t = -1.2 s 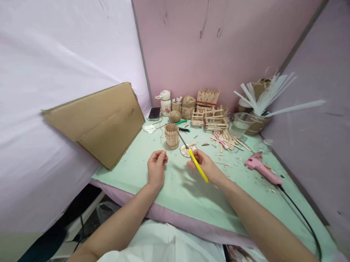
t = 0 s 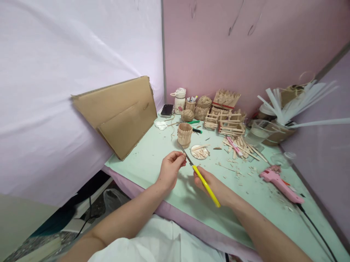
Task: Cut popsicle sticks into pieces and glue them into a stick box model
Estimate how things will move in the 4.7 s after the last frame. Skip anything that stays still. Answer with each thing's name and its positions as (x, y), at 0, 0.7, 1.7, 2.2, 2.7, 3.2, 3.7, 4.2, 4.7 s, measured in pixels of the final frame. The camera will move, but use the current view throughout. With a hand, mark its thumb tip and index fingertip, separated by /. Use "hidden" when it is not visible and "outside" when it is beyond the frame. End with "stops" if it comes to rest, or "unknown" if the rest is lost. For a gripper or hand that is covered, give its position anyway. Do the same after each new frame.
yellow and red handled scissors: (194, 167) (194, 167) (194, 171) (210, 159) (216, 160) (204, 161) (213, 158) (211, 158) (195, 168)
small popsicle stick piece: (185, 156) (186, 155) (183, 160) (187, 162) (195, 169) (190, 164) (196, 169) (196, 171) (186, 158)
left hand: (186, 156)/(185, 158) (186, 154)/(185, 159) (185, 159)/(179, 165) (189, 159)/(186, 168) (198, 167)/(197, 175) (191, 162)/(189, 169) (195, 170)/(192, 176) (198, 169)/(196, 175) (185, 159)/(185, 162)
right hand: (192, 177)/(198, 181) (190, 176)/(197, 179) (191, 181)/(201, 186) (195, 170)/(202, 169) (196, 167)/(205, 167) (194, 171)/(200, 167) (197, 168)/(205, 166) (197, 168)/(205, 166) (191, 179)/(200, 177)

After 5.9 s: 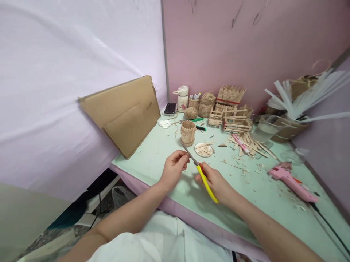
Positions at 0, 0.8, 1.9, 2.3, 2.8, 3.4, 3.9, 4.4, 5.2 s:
yellow and red handled scissors: (198, 167) (198, 169) (209, 159) (221, 157) (206, 160) (201, 165) stops
small popsicle stick piece: (188, 154) (185, 157) (190, 159) (200, 166) (194, 159) (187, 157) stops
left hand: (189, 155)/(188, 159) (185, 159)/(187, 160) (190, 158)/(190, 162) (200, 166)/(199, 171) (196, 159)/(194, 160) (189, 154)/(188, 154) stops
right hand: (194, 175)/(203, 176) (194, 180)/(203, 176) (200, 167)/(207, 169) (201, 165)/(208, 164) (200, 171)/(208, 168) (196, 173)/(204, 169) stops

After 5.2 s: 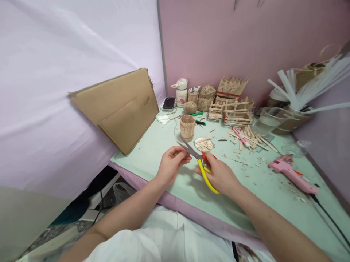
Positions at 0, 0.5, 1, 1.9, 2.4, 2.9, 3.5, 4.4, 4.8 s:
yellow and red handled scissors: (200, 160) (214, 151) (218, 150) (199, 160) (198, 163) (198, 162) (198, 162) (199, 163) (203, 158)
small popsicle stick piece: (188, 154) (198, 162) (197, 162) (189, 154) (186, 154) (186, 152) (185, 155) (185, 155) (183, 152)
left hand: (188, 151)/(186, 151) (198, 162)/(200, 163) (196, 161)/(198, 161) (189, 151)/(188, 152) (187, 152)/(187, 152) (187, 150)/(185, 151) (187, 151)/(186, 151) (186, 153)/(185, 153) (185, 151)/(184, 150)
right hand: (197, 167)/(205, 165) (202, 160)/(209, 162) (201, 161)/(211, 159) (196, 171)/(203, 167) (193, 172)/(201, 169) (195, 169)/(204, 171) (196, 170)/(202, 166) (196, 170)/(203, 169) (199, 166)/(207, 166)

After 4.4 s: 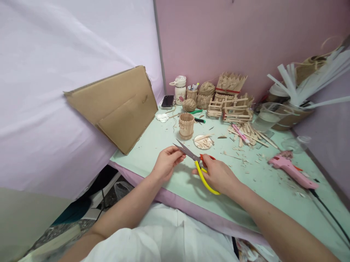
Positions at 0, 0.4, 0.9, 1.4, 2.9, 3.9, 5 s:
yellow and red handled scissors: (198, 161) (202, 155) (198, 159) (198, 160) (198, 160) (198, 160) (211, 151)
small popsicle stick piece: (184, 154) (182, 150) (182, 152) (182, 153) (182, 154) (182, 153) (191, 156)
left hand: (185, 151)/(184, 151) (184, 149)/(183, 148) (185, 150)/(185, 149) (186, 151)/(185, 151) (183, 153)/(186, 156) (183, 149)/(185, 152) (190, 154)/(194, 156)
right hand: (195, 168)/(203, 167) (198, 163)/(207, 164) (196, 167)/(202, 161) (195, 168)/(201, 162) (195, 168)/(202, 165) (194, 168)/(202, 162) (197, 160)/(204, 158)

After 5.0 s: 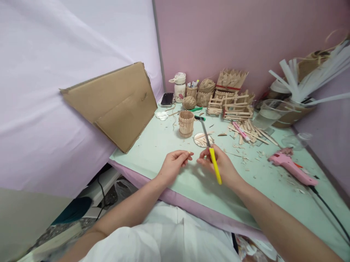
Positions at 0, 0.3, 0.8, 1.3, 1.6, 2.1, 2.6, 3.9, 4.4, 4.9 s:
yellow and red handled scissors: (211, 148) (214, 152) (211, 153) (198, 157) (198, 158) (198, 158) (197, 159) (198, 158) (202, 154) (216, 150)
small popsicle stick piece: (191, 154) (197, 159) (197, 160) (183, 149) (182, 150) (182, 150) (182, 151) (180, 151) (183, 149) (197, 158)
left hand: (190, 152)/(194, 154) (196, 157)/(201, 163) (198, 159)/(198, 164) (184, 148)/(184, 149) (184, 149)/(184, 148) (183, 150)/(184, 148) (184, 149)/(184, 149) (180, 152)/(182, 151) (184, 149)/(185, 150) (197, 158)/(197, 162)
right hand: (197, 158)/(204, 156) (199, 159)/(202, 154) (198, 159)/(202, 156) (197, 166)/(202, 160) (196, 166)/(200, 160) (195, 166)/(202, 161) (195, 165)/(203, 164) (196, 165)/(202, 161) (198, 161)/(205, 161) (198, 158)/(206, 156)

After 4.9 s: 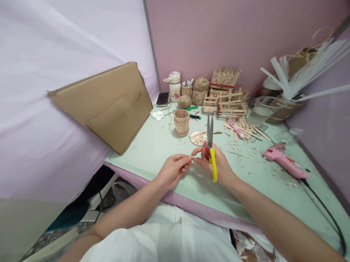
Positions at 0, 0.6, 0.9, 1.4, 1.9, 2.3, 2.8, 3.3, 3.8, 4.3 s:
yellow and red handled scissors: (211, 148) (207, 149) (197, 153) (193, 157) (193, 157) (194, 155) (208, 147) (206, 148) (193, 155) (194, 156)
small popsicle stick piece: (192, 157) (192, 159) (182, 151) (176, 151) (176, 151) (177, 150) (189, 160) (190, 159) (175, 150) (175, 150)
left hand: (192, 157)/(193, 160) (194, 161)/(192, 163) (183, 152)/(183, 152) (177, 152)/(178, 150) (177, 152)/(178, 149) (179, 151)/(179, 151) (191, 159)/(190, 161) (192, 159)/(192, 162) (176, 152)/(178, 149) (176, 152)/(178, 149)
right hand: (193, 157)/(201, 155) (194, 157)/(202, 156) (194, 163)/(202, 159) (193, 162)/(199, 160) (192, 163)/(199, 162) (192, 161)/(201, 161) (193, 158)/(203, 156) (193, 158)/(202, 156) (193, 165)/(199, 159) (193, 165)/(199, 159)

